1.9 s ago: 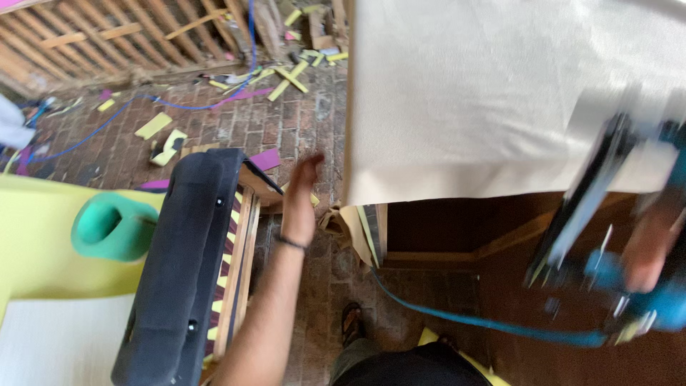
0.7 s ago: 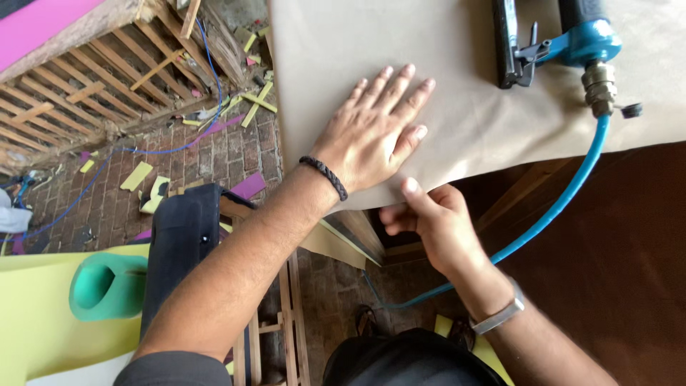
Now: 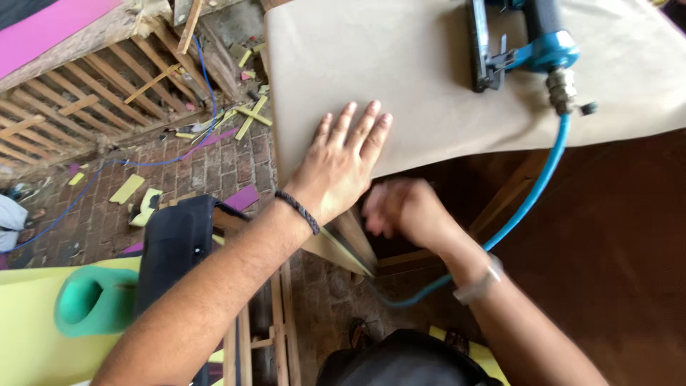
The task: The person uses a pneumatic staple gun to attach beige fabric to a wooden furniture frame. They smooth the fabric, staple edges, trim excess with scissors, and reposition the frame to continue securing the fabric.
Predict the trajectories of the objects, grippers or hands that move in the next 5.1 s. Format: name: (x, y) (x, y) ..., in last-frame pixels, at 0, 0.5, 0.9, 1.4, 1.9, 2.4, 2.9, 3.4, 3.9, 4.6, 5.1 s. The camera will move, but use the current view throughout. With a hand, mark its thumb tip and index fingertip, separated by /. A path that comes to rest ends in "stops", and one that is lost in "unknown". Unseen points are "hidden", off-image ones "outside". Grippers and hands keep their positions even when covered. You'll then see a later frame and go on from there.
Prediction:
blue pneumatic staple gun with air hose: (531, 41) (522, 14) (537, 242) (388, 249) (378, 245) (433, 266) (488, 78) (425, 92) (414, 100) stops
beige fabric sheet: (450, 86) (456, 75) (474, 72) (464, 83) (466, 77) (444, 88) (398, 107) (388, 115) (385, 123) (396, 127) (394, 130)
left hand: (369, 162)/(384, 111) (358, 147)/(382, 107) (350, 148)/(379, 105) (354, 149)/(382, 108) (350, 150)/(383, 107) (364, 178)/(359, 119) (339, 240)/(319, 215) (337, 258)/(332, 255) (344, 263)/(342, 262) (341, 232)/(342, 221) (358, 241)/(353, 243)
right hand: (381, 205)/(375, 210) (524, 21)/(556, 34) (495, 237)/(466, 226) (405, 246)/(404, 274) (394, 241)/(398, 265) (440, 265)/(428, 259) (448, 106)/(462, 118) (459, 139)/(472, 137) (328, 270)/(338, 261) (355, 238)/(362, 230) (357, 246)/(363, 243)

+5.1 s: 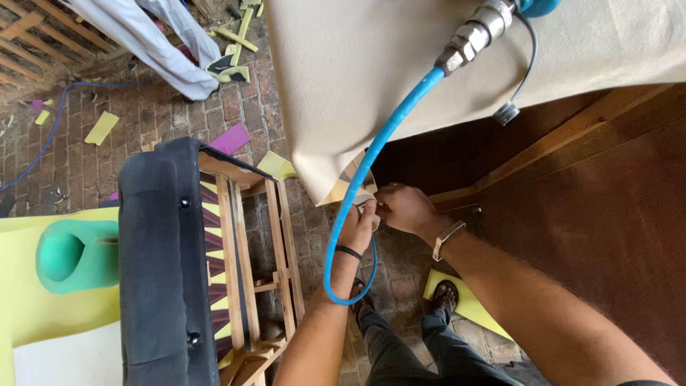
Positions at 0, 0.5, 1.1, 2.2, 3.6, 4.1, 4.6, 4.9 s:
blue pneumatic staple gun with air hose: (531, 6) (531, 6) (531, 6) (610, 193) (376, 225) (362, 230) stops
beige fabric sheet: (429, 59) (413, 55) (412, 18) (459, 46) (407, 82) (397, 86) stops
left hand: (374, 202)/(367, 203) (360, 233)/(360, 227) (297, 286)/(315, 252) (332, 163)/(345, 146) (353, 182)/(360, 181) (356, 178)/(359, 183) (337, 175)/(357, 187) (340, 181)/(356, 196)
right hand: (375, 211)/(381, 207) (356, 228)/(361, 221) outside (574, 239)/(582, 224) (346, 219)/(364, 219) (337, 221)/(355, 220) (330, 228)/(336, 225) (333, 229)/(347, 224)

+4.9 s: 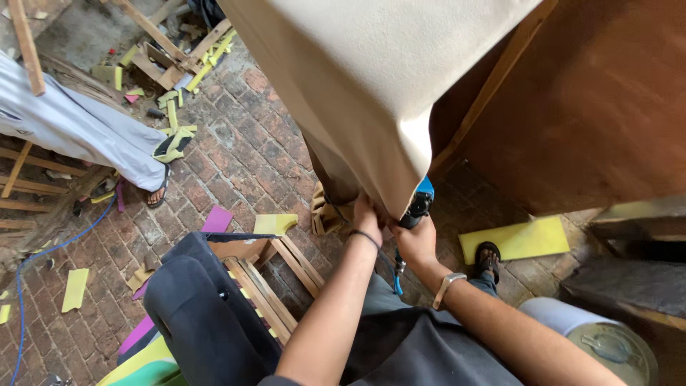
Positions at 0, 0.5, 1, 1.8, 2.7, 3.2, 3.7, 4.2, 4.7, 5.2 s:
blue pneumatic staple gun with air hose: (418, 204) (417, 204) (422, 195) (421, 206) (422, 181) (412, 176) (422, 183) (421, 204) (424, 211) (421, 222)
beige fabric sheet: (375, 64) (380, 63) (377, 52) (389, 67) (389, 57) (381, 63) (385, 60) (405, 77) (419, 82) (422, 93)
left hand: (363, 181)/(380, 188) (362, 187)/(370, 186) (348, 154)/(359, 160) (361, 180)/(365, 179) (363, 186)/(356, 183) (392, 199)/(379, 192) (365, 181)/(363, 175) (369, 172)/(361, 169) (332, 147)/(303, 126) (296, 112)/(291, 104)
right hand: (390, 219)/(398, 208) (387, 219)/(387, 211) (399, 210)/(411, 197) (394, 216)/(395, 212) (407, 197)/(415, 179) (407, 203)/(412, 188) (402, 203)/(408, 190) (394, 211)/(399, 211) stops

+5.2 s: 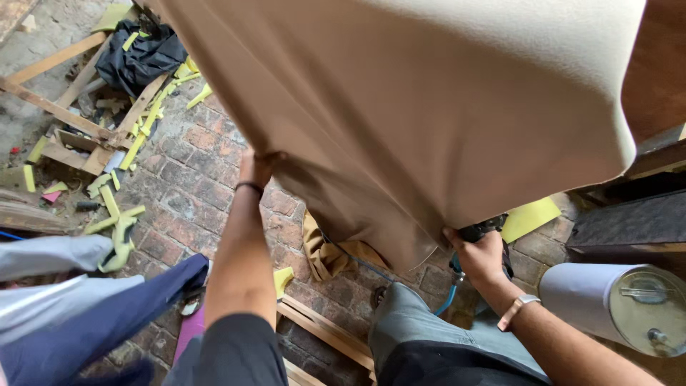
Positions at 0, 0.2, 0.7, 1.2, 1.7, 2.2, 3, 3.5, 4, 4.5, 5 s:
blue pneumatic staple gun with air hose: (479, 231) (480, 229) (481, 203) (496, 205) (509, 165) (500, 132) (504, 163) (525, 148) (574, 115) (616, 67) (639, 58)
beige fabric sheet: (429, 96) (391, 103) (369, 82) (400, 66) (401, 70) (414, 66) (330, 102) (357, 83) outside outside outside
left hand: (283, 157)/(273, 149) (250, 192)/(247, 186) (285, 155)/(261, 154) (421, 186)/(370, 169) (416, 197)/(370, 182) (447, 185)/(408, 181) (407, 217)/(400, 216) (423, 198)/(413, 201) (451, 132)/(370, 108) (530, 144)/(468, 108) (451, 133)/(428, 139)
right hand: (447, 231)/(452, 226) (446, 234)/(451, 227) (458, 213)/(460, 204) (464, 222)/(462, 207) (484, 204)/(479, 181) (469, 177)/(464, 159) (515, 168)/(496, 178) (524, 160)/(521, 159) (504, 169)/(501, 149) (531, 124)/(537, 107) (617, 96)/(603, 94)

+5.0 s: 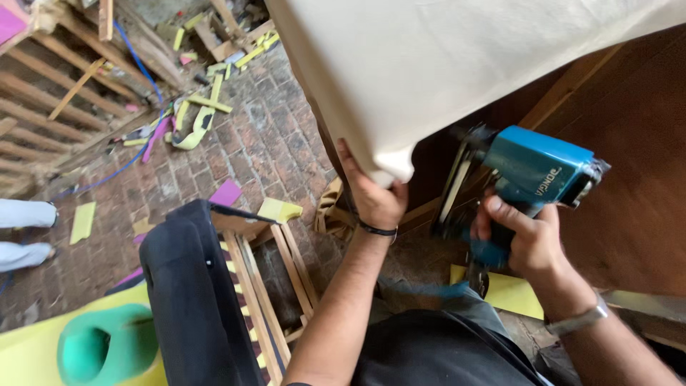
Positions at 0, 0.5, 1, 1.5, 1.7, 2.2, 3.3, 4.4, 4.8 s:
blue pneumatic staple gun with air hose: (520, 188) (465, 203) (481, 194) (455, 223) (451, 223) (442, 236) (449, 201) (493, 206) (430, 257)
beige fabric sheet: (429, 59) (423, 74) (426, 86) (408, 102) (390, 114) (401, 103) (427, 84) (453, 62) (415, 149)
left hand: (394, 166)/(346, 155) (331, 195)/(359, 183) (383, 204)/(360, 192) (383, 206)/(377, 199) (331, 199)/(339, 189) (366, 216)/(343, 200) (385, 181)/(379, 188) (381, 178)/(361, 178) (428, 300)/(389, 276)
right hand: (487, 204)/(486, 198) (467, 215)/(435, 207) (479, 206)/(451, 197) (459, 227)/(436, 225) (455, 232)/(436, 231) (445, 248)/(433, 246) (452, 212)/(430, 211) (496, 216)/(463, 212) (433, 278)/(424, 274)

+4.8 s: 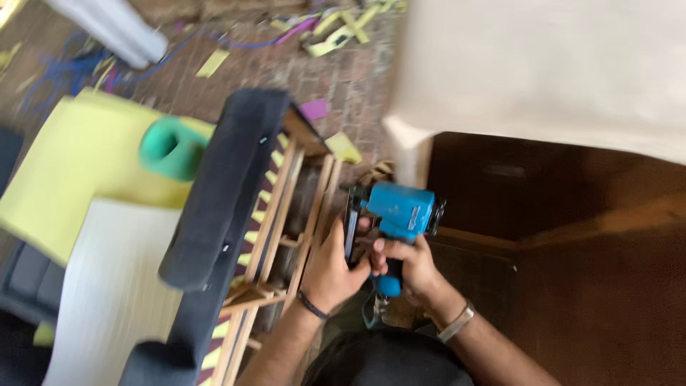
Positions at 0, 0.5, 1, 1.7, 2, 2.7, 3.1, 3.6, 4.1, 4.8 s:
blue pneumatic staple gun with air hose: (391, 227) (266, 153) (200, 124) (212, 132) (199, 125) (244, 132) (310, 205) (411, 266) (452, 240) (460, 208)
beige fabric sheet: (536, 70) (536, 70) (536, 70) (536, 70) (536, 70) (536, 70) (536, 70) (536, 70) (536, 70) (586, 92)
strip of metal staples: hidden hidden hidden hidden (161, 136) (186, 113) hidden hidden hidden hidden
left hand: (368, 258)/(355, 221) (236, 177)/(221, 156) (166, 156)/(171, 157) (187, 155)/(191, 157) (157, 130)/(157, 129) (184, 120)/(182, 113) (254, 210)/(263, 185) (356, 236)/(376, 248) (401, 205)/(411, 211) (416, 147)/(396, 146)
right hand: (380, 241)/(377, 236) (258, 160)/(255, 162) (199, 115)/(198, 122) (214, 127)/(212, 135) (200, 121)/(198, 128) (243, 137)/(239, 137) (325, 218)/(318, 205) (412, 268)/(406, 248) (446, 238)/(436, 225) (453, 211)/(442, 207)

